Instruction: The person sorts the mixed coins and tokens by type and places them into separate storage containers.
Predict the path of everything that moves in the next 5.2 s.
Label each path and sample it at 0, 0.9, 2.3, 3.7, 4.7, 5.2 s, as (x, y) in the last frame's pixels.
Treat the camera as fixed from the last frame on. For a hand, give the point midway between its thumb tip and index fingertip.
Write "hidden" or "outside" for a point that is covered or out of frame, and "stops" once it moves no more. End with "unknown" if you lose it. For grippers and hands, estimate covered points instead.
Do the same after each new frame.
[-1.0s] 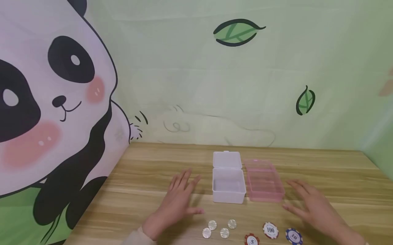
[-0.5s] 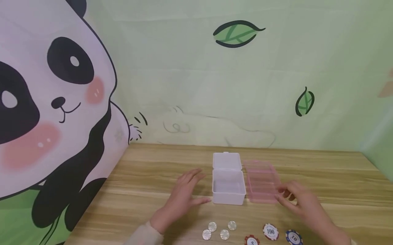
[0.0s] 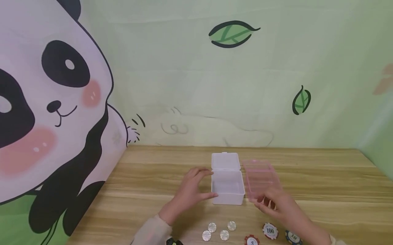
silver coin: (232, 226) (231, 226) hidden (217, 190) hidden hidden
right hand: (248, 198) (226, 215) (226, 215) (215, 183) (216, 186) (215, 182)

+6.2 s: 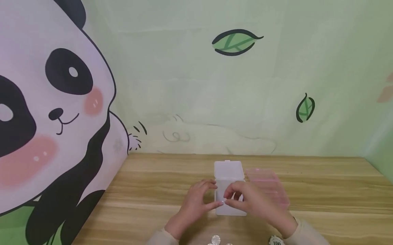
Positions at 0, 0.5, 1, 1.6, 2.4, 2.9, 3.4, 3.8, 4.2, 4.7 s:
silver coin: (230, 244) (230, 244) (230, 244) (230, 244) (228, 244) hidden hidden hidden (231, 222) (233, 208)
right hand: (221, 195) (222, 214) (223, 232) (225, 236) (225, 236) (224, 238) (225, 235) (227, 226) (227, 213) (229, 201)

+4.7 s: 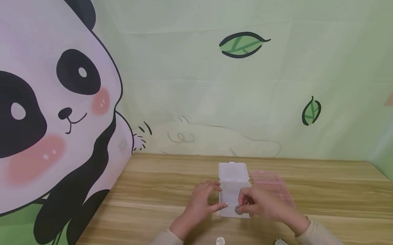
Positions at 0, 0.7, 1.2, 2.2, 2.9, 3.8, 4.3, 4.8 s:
silver coin: (238, 210) (230, 198) (227, 201) hidden hidden hidden (231, 203) (231, 203)
right hand: (234, 202) (228, 191) (224, 193) (226, 194) (226, 193) (228, 190) (229, 192) (231, 206)

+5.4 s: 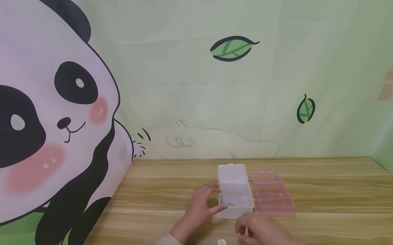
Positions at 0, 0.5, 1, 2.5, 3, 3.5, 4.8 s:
right hand: (232, 228) outside outside unknown

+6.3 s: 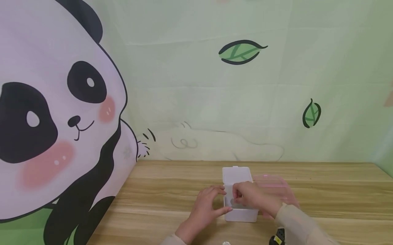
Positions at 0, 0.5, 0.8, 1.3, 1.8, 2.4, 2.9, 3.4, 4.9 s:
right hand: (230, 194) (231, 197) (231, 197) (231, 195) (232, 193) (232, 194) (228, 207) (223, 221) (221, 235)

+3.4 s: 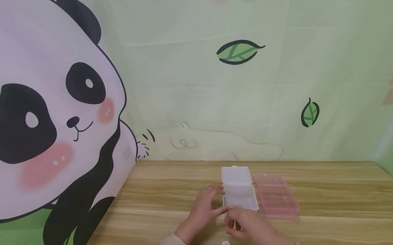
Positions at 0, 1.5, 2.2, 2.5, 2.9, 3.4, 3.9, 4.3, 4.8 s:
silver coin: (225, 244) (225, 244) (225, 243) (225, 242) hidden hidden hidden hidden (237, 203)
right hand: (222, 220) (220, 234) (221, 233) (222, 234) (222, 233) (223, 229) (228, 219) (232, 212) (231, 195)

